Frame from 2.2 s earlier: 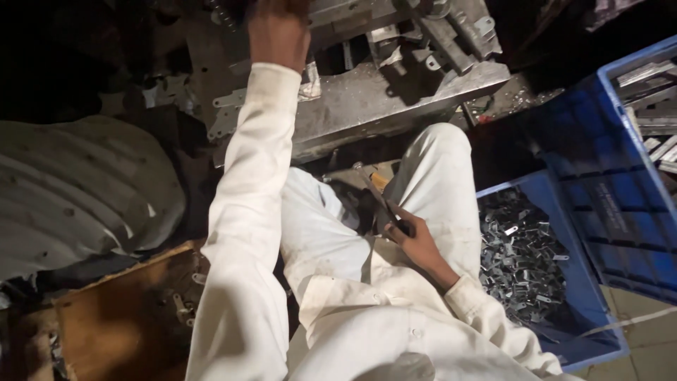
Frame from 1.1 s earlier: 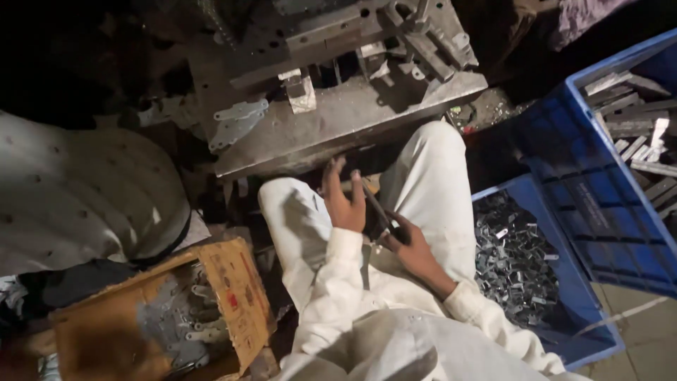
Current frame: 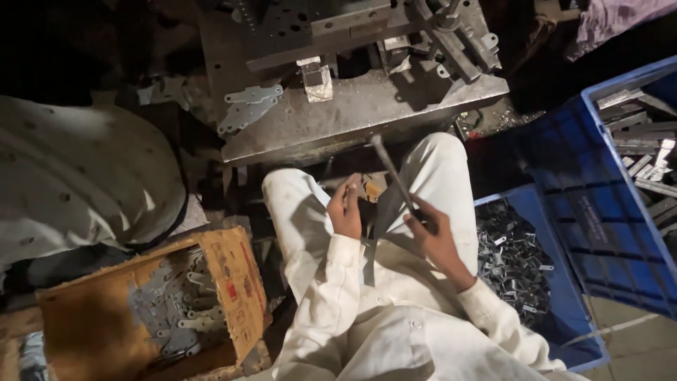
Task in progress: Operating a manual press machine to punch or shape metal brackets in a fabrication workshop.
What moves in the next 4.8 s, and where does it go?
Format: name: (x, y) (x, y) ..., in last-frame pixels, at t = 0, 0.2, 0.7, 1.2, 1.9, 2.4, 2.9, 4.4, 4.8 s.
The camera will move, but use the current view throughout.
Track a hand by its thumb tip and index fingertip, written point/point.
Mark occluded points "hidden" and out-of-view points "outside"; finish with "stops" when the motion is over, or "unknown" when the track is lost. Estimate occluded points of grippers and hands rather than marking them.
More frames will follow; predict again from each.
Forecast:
metal rod tool: (398, 180) (413, 121) outside (396, 4) (393, 27) (393, 157) (373, 207) (375, 209) (376, 203)
metal bracket blank: hidden hidden hidden hidden (346, 12) (338, 64) (558, 213) hidden hidden
left hand: (353, 186)/(355, 176) (330, 143)/(351, 130) (292, 28)/(346, 15) (298, 32)/(340, 23) (300, 34)/(320, 34) (323, 43)/(333, 43) (568, 187)/(554, 133) (282, 61)/(288, 40) (327, 12)/outside
right hand: (405, 217)/(407, 196) (427, 169)/(428, 147) (408, 19)/outside (406, 33)/outside (424, 69)/(410, 32) (415, 198)/(409, 174) (402, 242)/(400, 224) (392, 233)/(387, 214) (392, 229)/(386, 211)

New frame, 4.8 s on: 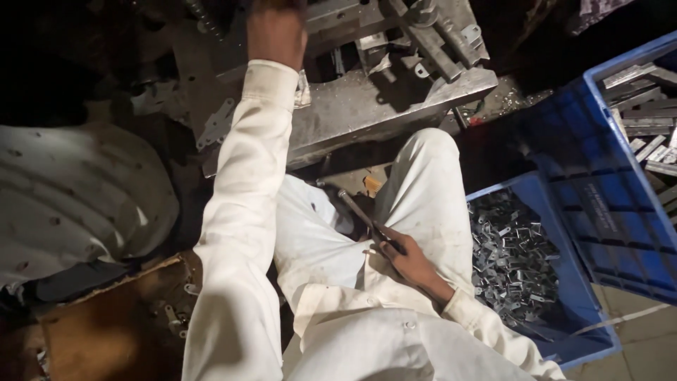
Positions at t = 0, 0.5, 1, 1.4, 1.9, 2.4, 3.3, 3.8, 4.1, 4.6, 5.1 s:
metal rod tool: (365, 217) (363, 220) (373, 232) (365, 228) (368, 226) (376, 204) (363, 33) (352, 39) (377, 17) (375, 102) (338, 215)
metal bracket blank: hidden hidden hidden hidden hidden hidden hidden hidden hidden (310, 64) (491, 143)
left hand: (296, 25)/(296, 1) (303, 25)/outside (343, 154)/(322, 135) (344, 197)/(335, 184) (343, 197)/(333, 184) (329, 200)/(323, 186) (258, 53)/(310, 39) (258, 54)/(309, 40) (261, 52)/(310, 39) (283, 65)/(305, 53) (479, 160)/(480, 136)
right hand: (383, 244)/(376, 225) (381, 247)/(372, 225) (381, 250)/(374, 228) (379, 252)/(376, 229) (379, 251)/(378, 228) (396, 246)/(390, 219) (394, 72)/(378, 39) (407, 83)/(380, 45) (385, 27)/(389, 14) (406, 161)/(396, 132) (383, 251)/(373, 233)

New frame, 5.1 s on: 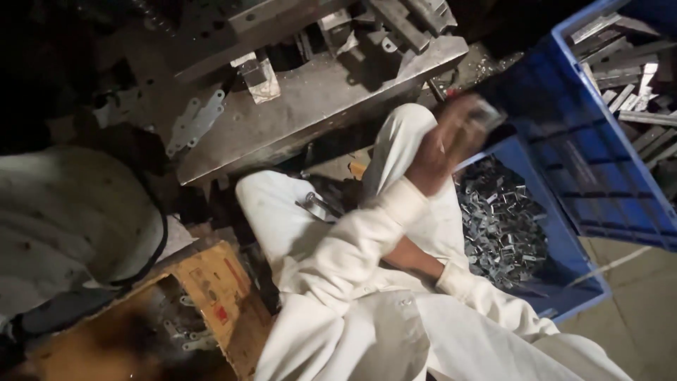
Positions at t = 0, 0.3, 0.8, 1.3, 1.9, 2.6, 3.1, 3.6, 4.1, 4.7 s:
metal rod tool: (330, 203) (338, 200) (351, 195) (352, 195) (354, 196) (355, 194) stops
left hand: (472, 136)/(472, 111) (447, 166)/(436, 124) (197, 138)/(185, 121) (208, 131)/(200, 112) (212, 131)/(201, 116) (197, 124)/(192, 111) (245, 78)/(240, 64) outside (305, 23)/outside (309, 24)/outside
right hand: (379, 237)/(368, 219) (374, 228)/(370, 204) (367, 218)/(363, 209) (365, 219)/(362, 210) (366, 219)/(365, 211) (367, 218)/(368, 208) (369, 216)/(369, 207) (366, 213)/(362, 209) stops

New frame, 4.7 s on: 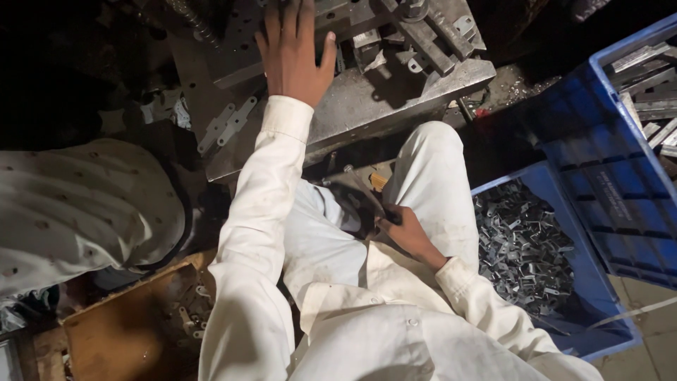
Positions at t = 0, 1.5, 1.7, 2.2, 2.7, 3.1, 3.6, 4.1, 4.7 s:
metal rod tool: (371, 197) (367, 194) (367, 182) (376, 44) (360, 30) (355, 28) (381, 145) (347, 217) (364, 229)
left hand: (330, 37)/outside (356, 202)/(345, 189) (358, 205)/(348, 191) (281, 87)/(323, 64) (261, 51)/(315, 36) (265, 58)/(305, 44) (266, 65)/(290, 60) (520, 163)/(513, 137) (261, 149)/(256, 141)
right hand: (378, 219)/(378, 213) (386, 227)/(376, 223) (389, 221)/(378, 215) (405, 101)/(405, 55) (395, 68)/(377, 31) (380, 62)/(364, 23) (405, 187)/(397, 158) (394, 257)/(384, 237) (384, 257)/(377, 237)

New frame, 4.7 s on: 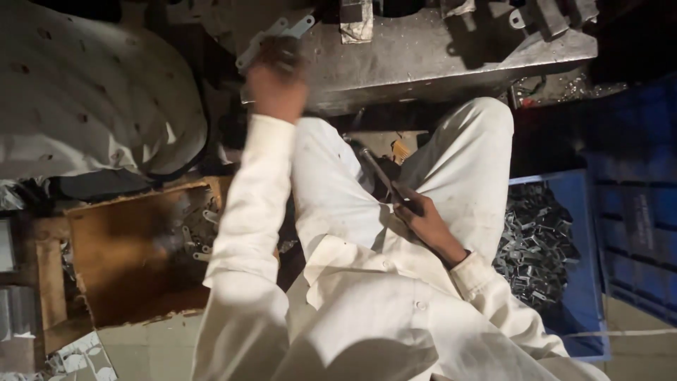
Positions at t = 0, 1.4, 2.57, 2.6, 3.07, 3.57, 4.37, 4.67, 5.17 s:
metal bracket blank: (260, 42) (244, 50) hidden hidden hidden hidden hidden hidden hidden
left hand: (302, 57)/(299, 46) (237, 58)/(231, 48) (236, 55)/(228, 33) (237, 57)/(229, 34) (247, 10)/outside outside outside (394, 84)/(376, 50) (372, 170)/(362, 152)

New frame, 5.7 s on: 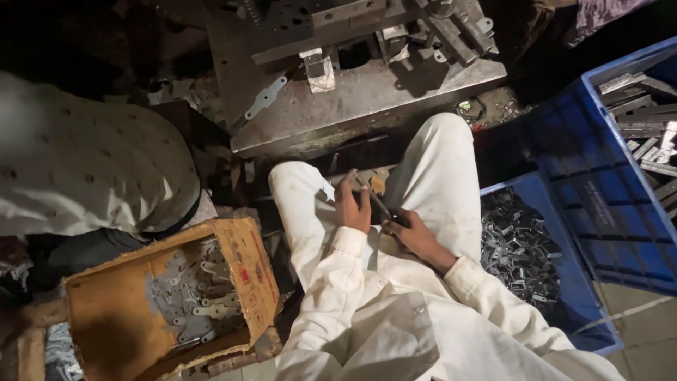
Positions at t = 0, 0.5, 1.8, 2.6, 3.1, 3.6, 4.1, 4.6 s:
metal rod tool: (376, 200) (394, 164) outside (413, 48) (393, 135) (378, 200) stops
metal bracket blank: hidden hidden hidden (348, 19) (458, 79) hidden hidden hidden
metal bracket blank: (266, 97) (266, 97) (266, 97) (266, 97) (266, 97) (266, 97) (294, 103) (294, 128)
left hand: (364, 188)/(353, 171) (342, 170)/(336, 153) (305, 30)/(349, 21) (307, 34)/(341, 27) (451, 105)/(460, 81) (374, 110)/(371, 105) (311, 126)/(285, 105) (306, 137)/(305, 127)
right hand: (386, 223)/(384, 215) (409, 198)/(406, 187) (422, 26)/outside (437, 102)/(431, 74) (405, 231)/(395, 210) (395, 225)/(392, 206) stops

